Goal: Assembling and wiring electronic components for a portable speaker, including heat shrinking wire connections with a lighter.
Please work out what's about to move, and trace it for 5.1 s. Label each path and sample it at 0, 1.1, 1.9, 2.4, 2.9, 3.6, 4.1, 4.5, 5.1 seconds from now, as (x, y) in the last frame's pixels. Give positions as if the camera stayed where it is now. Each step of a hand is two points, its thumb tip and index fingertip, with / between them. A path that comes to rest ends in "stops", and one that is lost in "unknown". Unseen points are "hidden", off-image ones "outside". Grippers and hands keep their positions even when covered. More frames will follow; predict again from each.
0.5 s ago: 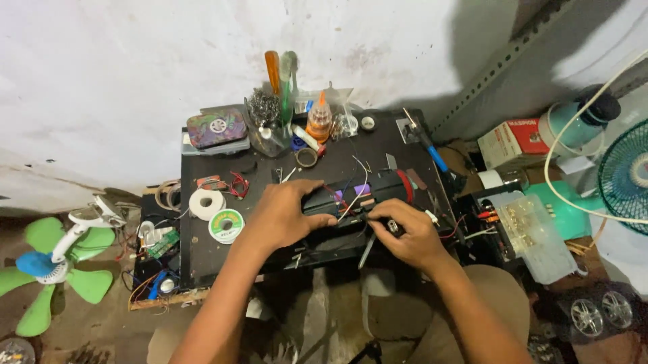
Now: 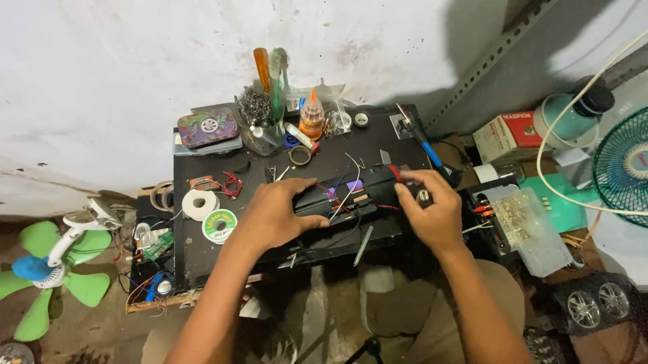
black cylindrical speaker with red ends: (346, 194) (353, 188) stops
small dark lighter with metal top: (423, 197) (423, 199) (425, 193) (427, 192) (427, 191) (474, 190) (463, 238) (455, 236) (478, 257)
dark-handled scissors: hidden hidden hidden hidden hidden (440, 209) (440, 209) (443, 214) (455, 244)
left hand: (323, 221)/(314, 178) (309, 220)/(325, 165) (303, 213)/(312, 161) (299, 215)/(305, 162) (296, 214)/(302, 166) (300, 215)/(304, 166) stops
right hand: (399, 184)/(401, 176) (398, 198)/(410, 185) (398, 192)/(412, 180) (400, 186)/(412, 176) (400, 183)/(410, 174) (453, 190)/(452, 187) (438, 250)/(459, 221) (428, 242)/(464, 213) (446, 255)/(470, 249)

